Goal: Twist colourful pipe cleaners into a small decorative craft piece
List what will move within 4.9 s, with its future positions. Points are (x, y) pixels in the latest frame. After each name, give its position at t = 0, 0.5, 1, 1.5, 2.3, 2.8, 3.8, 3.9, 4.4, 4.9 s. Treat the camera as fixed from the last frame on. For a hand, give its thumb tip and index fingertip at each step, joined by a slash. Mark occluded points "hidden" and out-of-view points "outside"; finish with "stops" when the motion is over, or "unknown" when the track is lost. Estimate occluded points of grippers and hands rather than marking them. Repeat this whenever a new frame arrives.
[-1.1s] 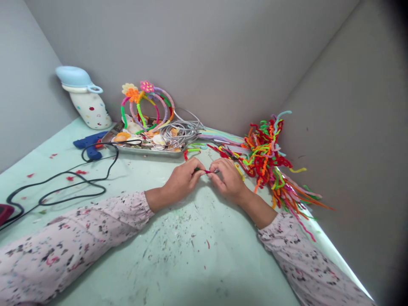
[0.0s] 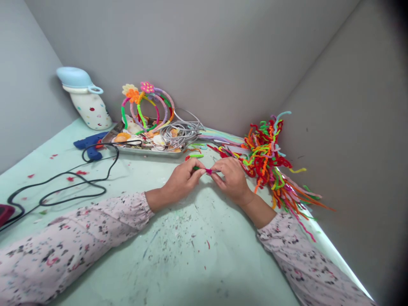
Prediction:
wire headband partly wrapped in pipe cleaners: (208, 171) (207, 171) (207, 172) (207, 172) (207, 171) (206, 173) (204, 172) (204, 174) (201, 166) (201, 165)
left hand: (204, 170)/(203, 173) (205, 171)/(204, 173) (204, 171)/(204, 174) (204, 171)/(204, 174) (205, 172)/(206, 173) (204, 174)/(205, 175) (207, 175)/(205, 174) (207, 175)/(204, 175) (202, 167)/(205, 166) (200, 168)/(207, 164)
right hand: (212, 173)/(211, 172) (211, 175)/(212, 173) (210, 174)/(211, 176) (212, 171)/(211, 175) (211, 173)/(209, 174) (211, 175)/(209, 177) (214, 170)/(210, 173) (221, 164)/(215, 166) (251, 145)/(251, 141) (274, 151)/(272, 155)

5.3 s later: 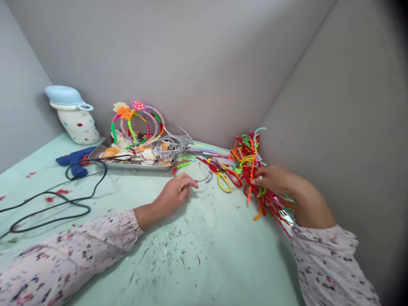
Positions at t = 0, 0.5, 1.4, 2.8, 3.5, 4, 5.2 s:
wire headband partly wrapped in pipe cleaners: (192, 180) (190, 180) (189, 179) (188, 178) (189, 178) (191, 178) (182, 164)
bunch of multicoloured pipe cleaners: (254, 174) (253, 173) hidden (225, 178) (225, 178) (225, 178) (233, 169)
left hand: (185, 188)/(198, 189) (189, 186)/(199, 182) (189, 187)/(198, 182) (193, 186)/(198, 180) (190, 184)/(192, 175) (191, 185)/(195, 177) (231, 179)/(236, 170)
right hand: (253, 181)/(254, 182) (260, 162)/(261, 166) unknown

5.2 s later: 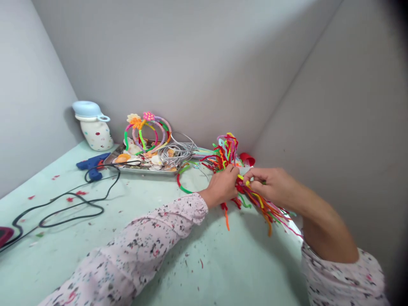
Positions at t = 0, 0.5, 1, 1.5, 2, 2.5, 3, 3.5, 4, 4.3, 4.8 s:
wire headband partly wrapped in pipe cleaners: (189, 178) (189, 178) (189, 178) (189, 178) (189, 178) (189, 178) (194, 178) (200, 184) (201, 183) (201, 185) (202, 187)
long lime-green pipe cleaner: (244, 179) (263, 175) (328, 112) (209, 162) (245, 163) (236, 165) (243, 167) (246, 176) (247, 181) (250, 186) (274, 192)
left hand: (234, 185)/(238, 177) (238, 177)/(237, 167) (226, 173)/(231, 159) (209, 187)/(208, 196) (211, 191)/(210, 198) (207, 187)/(204, 197) (201, 186)/(204, 185) (199, 185)/(200, 188) (205, 188)/(206, 184) (205, 189)/(207, 186) (204, 188)/(205, 191)
right hand: (254, 184)/(248, 189) (290, 187)/(278, 183) (307, 149)/(317, 127) (214, 173)/(214, 163) (231, 164)/(231, 164) (212, 180)/(211, 183) (225, 174)/(223, 176) (221, 179)/(221, 175) (218, 182)/(214, 180) (216, 182)/(213, 180) (212, 184)/(213, 180)

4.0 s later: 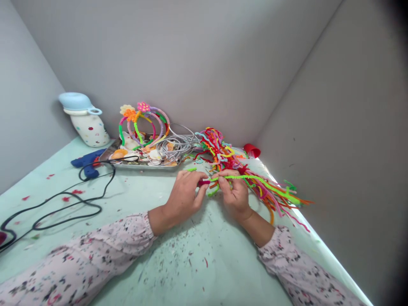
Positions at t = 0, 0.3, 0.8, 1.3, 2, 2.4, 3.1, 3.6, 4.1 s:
long lime-green pipe cleaner: (255, 178) (259, 183) (286, 189) (291, 161) (255, 131) (247, 132) (240, 131) (253, 131) (291, 177)
left hand: (207, 185)/(208, 181) (208, 186)/(209, 183) (207, 186)/(207, 188) (204, 187)/(206, 190) (207, 188)/(208, 185) (209, 189)/(207, 186) (206, 187)/(205, 189) stops
right hand: (221, 179)/(217, 177) (219, 179)/(216, 177) (215, 180)/(215, 177) (211, 182)/(210, 180) (213, 181)/(211, 184) (212, 181)/(210, 185) (210, 183)/(208, 187) (210, 182)/(208, 183) (209, 183)/(207, 183)

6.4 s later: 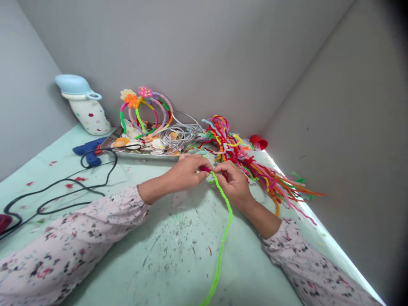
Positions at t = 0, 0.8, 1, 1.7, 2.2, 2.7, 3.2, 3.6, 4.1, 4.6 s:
long lime-green pipe cleaner: (225, 235) (230, 235) (229, 235) (245, 229) (259, 223) (288, 213) (272, 211) (296, 192) (282, 213) (290, 211)
left hand: (207, 172)/(211, 174) (209, 171)/(212, 173) (209, 171)/(212, 173) (213, 167)/(217, 171) (212, 167)/(218, 169) (213, 167)/(216, 170) (214, 168)/(217, 172) (214, 168)/(216, 172) (213, 168)/(216, 172) (212, 169)/(213, 174)
right hand: (217, 174)/(214, 173) (217, 173)/(215, 172) (217, 174)/(215, 172) (221, 172)/(219, 169) (220, 170)/(219, 165) (219, 168)/(217, 167) stops

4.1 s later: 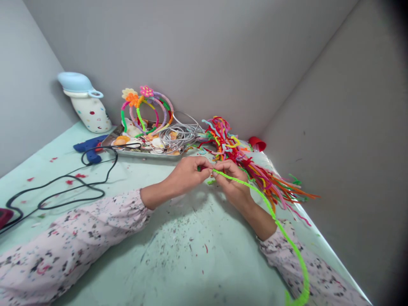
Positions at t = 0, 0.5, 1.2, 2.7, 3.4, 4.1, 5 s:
wire headband partly wrapped in pipe cleaners: (204, 168) (204, 168) (205, 167) (207, 166) (207, 163) (210, 162) (212, 160)
long lime-green pipe cleaner: (274, 217) (282, 215) (273, 220) (238, 234) (235, 235) (215, 232) (217, 234)
left hand: (210, 171)/(213, 174) (209, 171)/(210, 176) (208, 171)/(209, 176) (211, 167)/(208, 172) (213, 168)/(210, 171) (215, 165)/(213, 166) (213, 166)/(214, 163)

